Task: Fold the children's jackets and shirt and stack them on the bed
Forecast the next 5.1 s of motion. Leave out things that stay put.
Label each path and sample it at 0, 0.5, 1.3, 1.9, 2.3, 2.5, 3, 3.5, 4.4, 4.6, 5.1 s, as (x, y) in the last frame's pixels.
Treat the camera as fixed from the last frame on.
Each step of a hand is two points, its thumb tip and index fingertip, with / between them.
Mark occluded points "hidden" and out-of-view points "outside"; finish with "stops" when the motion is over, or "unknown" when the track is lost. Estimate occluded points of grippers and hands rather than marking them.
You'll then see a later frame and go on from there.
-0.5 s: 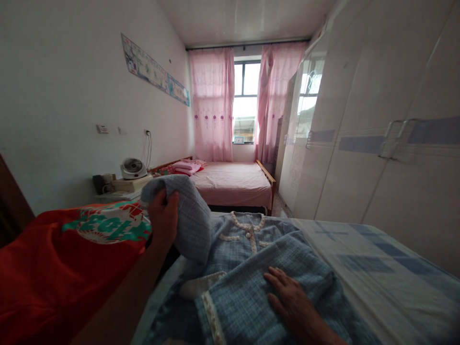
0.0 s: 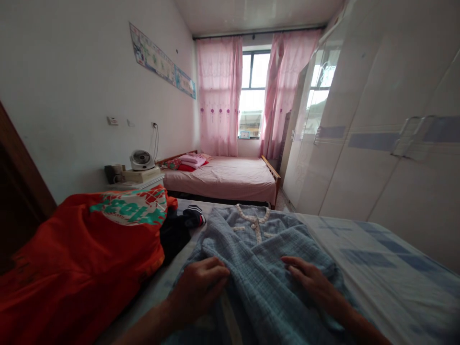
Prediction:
blue plaid jacket with lace trim: (259, 283) (254, 292) (257, 286) (260, 285) (260, 281) (263, 277) (262, 276) (254, 266) (267, 332) outside outside
left hand: (225, 280)/(231, 285) (202, 248)/(212, 240) (196, 254)/(193, 251) (193, 243)/(195, 240) (209, 232)/(212, 225) (221, 238)/(222, 228) (231, 238)/(234, 231) (220, 223)/(222, 210) unknown
right hand: (289, 268)/(280, 264) (322, 311)/(315, 300) (314, 269)/(306, 268) (316, 233)/(316, 224) (315, 267)/(315, 253) (323, 267)/(317, 247) (291, 258)/(290, 267) (286, 221)/(287, 215) outside outside (395, 318)/(375, 300)

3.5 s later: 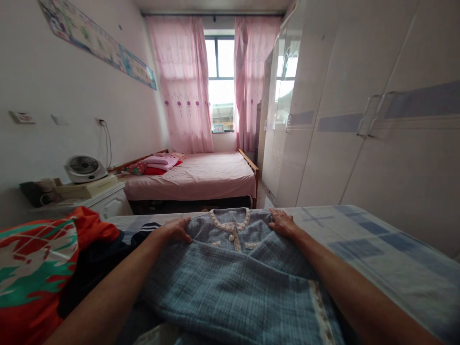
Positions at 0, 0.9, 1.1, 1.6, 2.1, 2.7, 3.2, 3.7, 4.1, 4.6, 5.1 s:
blue plaid jacket with lace trim: (237, 287) outside outside outside outside outside outside outside outside outside outside
right hand: (268, 221)/(269, 212) outside outside outside (334, 291)/(333, 287) outside/(273, 301) outside/(244, 290) outside/(236, 288) outside outside outside/(368, 327)

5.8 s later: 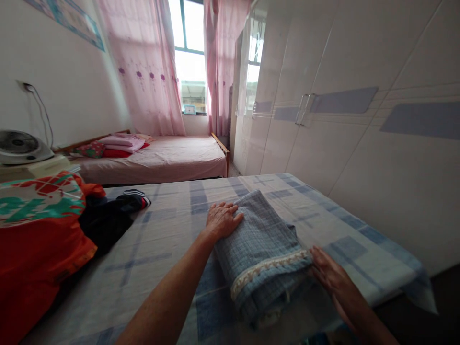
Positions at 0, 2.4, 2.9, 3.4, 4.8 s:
blue plaid jacket with lace trim: (262, 254) (288, 179) stops
orange zip jacket with green print: (36, 244) (36, 244) (36, 244) (36, 244) (175, 257)
left hand: (243, 213)/(240, 211) (218, 221)/(219, 215) (219, 222)/(218, 219) (194, 225)/(193, 216) (221, 258)/(229, 242)

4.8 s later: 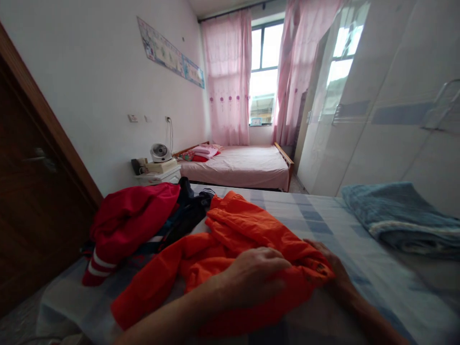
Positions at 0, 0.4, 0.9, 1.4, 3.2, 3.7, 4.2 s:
orange zip jacket with green print: (241, 259) (238, 264) (262, 257) (276, 281) (293, 253) (274, 274) (265, 246)
left hand: (281, 282)/(292, 269) (203, 250)/(204, 239) (203, 239)/(206, 242) (219, 233)/(223, 236) (213, 171)/(219, 162) (229, 213)/(223, 207) (235, 201)/(236, 203)
right hand: (310, 255)/(302, 243) (261, 240)/(260, 223) (329, 210)/(319, 209) (370, 250)/(371, 244) (364, 219)/(350, 222) (325, 220)/(316, 215) (291, 223)/(290, 226)

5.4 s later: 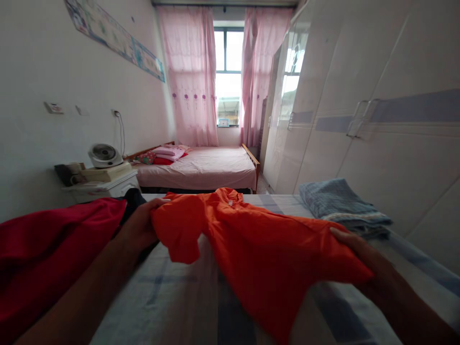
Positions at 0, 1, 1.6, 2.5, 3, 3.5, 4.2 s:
orange zip jacket with green print: (252, 240) (239, 274) (239, 270) (240, 266) (251, 269) (250, 270) (246, 257)
left hand: (175, 205)/(182, 207) (164, 288)/(170, 296) unknown
right hand: (323, 233)/(311, 230) (333, 279)/(328, 286) unknown

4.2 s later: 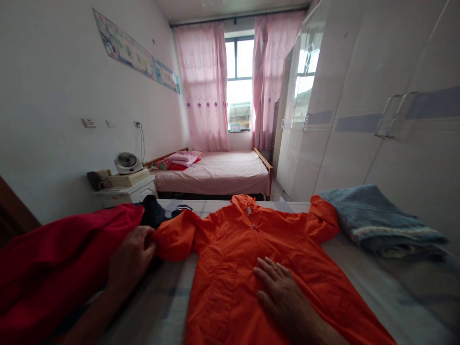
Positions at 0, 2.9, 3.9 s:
orange zip jacket with green print: (262, 273) (264, 270) (263, 260)
left hand: (153, 239)/(154, 235) (233, 237)/(234, 229) (268, 289)/(273, 270)
right hand: (260, 293)/(252, 271) (292, 295)/(279, 272) (321, 198)/(312, 193)

